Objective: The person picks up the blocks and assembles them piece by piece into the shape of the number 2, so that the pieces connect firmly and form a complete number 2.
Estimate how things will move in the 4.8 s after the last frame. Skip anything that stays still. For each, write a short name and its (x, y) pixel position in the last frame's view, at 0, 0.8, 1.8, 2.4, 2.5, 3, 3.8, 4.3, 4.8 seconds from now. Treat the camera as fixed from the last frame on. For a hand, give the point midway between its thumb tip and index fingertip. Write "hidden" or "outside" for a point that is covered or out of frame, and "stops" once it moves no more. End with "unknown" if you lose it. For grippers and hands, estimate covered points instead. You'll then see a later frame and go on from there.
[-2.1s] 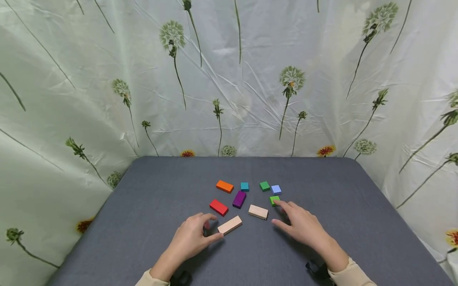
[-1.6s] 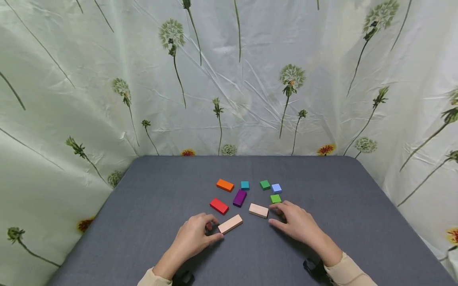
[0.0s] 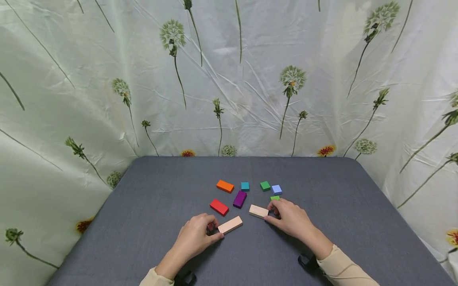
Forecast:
long natural wooden block: (230, 226) (230, 226) (231, 231) (232, 233) (232, 234) (233, 235) stops
short natural wooden block: (258, 211) (260, 215) (264, 219) (268, 225) (268, 227) (268, 231) (269, 233) (268, 235) (267, 237)
right hand: (265, 217) (267, 220) (271, 225) (275, 230) (275, 232) (275, 236) (276, 238) (275, 241) (273, 243)

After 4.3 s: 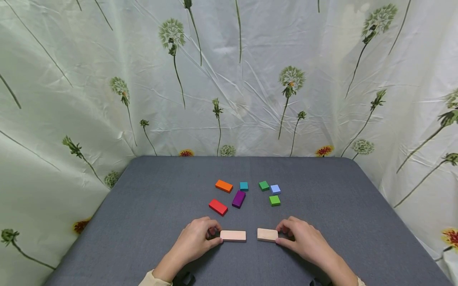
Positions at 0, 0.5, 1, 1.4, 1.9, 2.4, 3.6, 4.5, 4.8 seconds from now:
short natural wooden block: (267, 234) (266, 236) (262, 240) stops
right hand: (274, 240) (273, 242) (269, 245) stops

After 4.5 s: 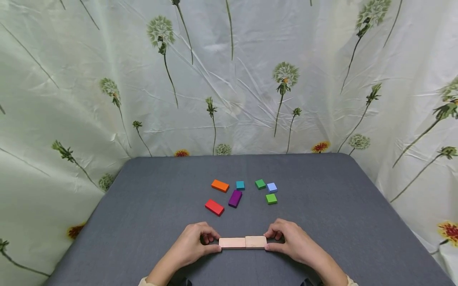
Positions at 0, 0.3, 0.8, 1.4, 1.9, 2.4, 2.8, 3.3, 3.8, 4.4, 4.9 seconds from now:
right hand: (263, 247) (263, 247) (264, 241) (251, 216) (235, 210) (224, 211) (220, 213) stops

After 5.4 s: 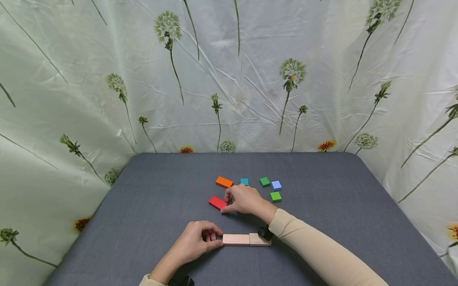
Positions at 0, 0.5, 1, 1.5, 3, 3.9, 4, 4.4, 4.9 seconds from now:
red rectangular block: (218, 203) (221, 203) (224, 204) (228, 205) (229, 210) (228, 220) (228, 220) (227, 223) (227, 224)
right hand: (222, 210) (225, 208) (229, 208) (234, 206) (234, 206) (234, 215) (233, 216) stops

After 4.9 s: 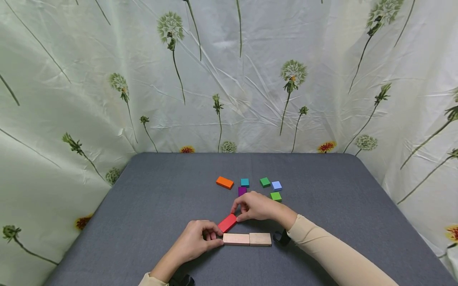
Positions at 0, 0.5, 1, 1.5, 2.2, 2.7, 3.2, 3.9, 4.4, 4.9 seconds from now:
right hand: (232, 219) (234, 220) (234, 220) (234, 218) (238, 206) (244, 196) stops

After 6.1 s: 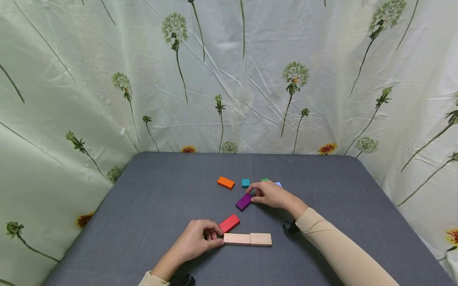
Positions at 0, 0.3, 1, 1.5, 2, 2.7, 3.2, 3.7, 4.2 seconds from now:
purple rectangular block: (244, 202) (244, 203) (245, 206) (245, 209) stops
right hand: (247, 198) (248, 199) (249, 203) (249, 205) (249, 209) stops

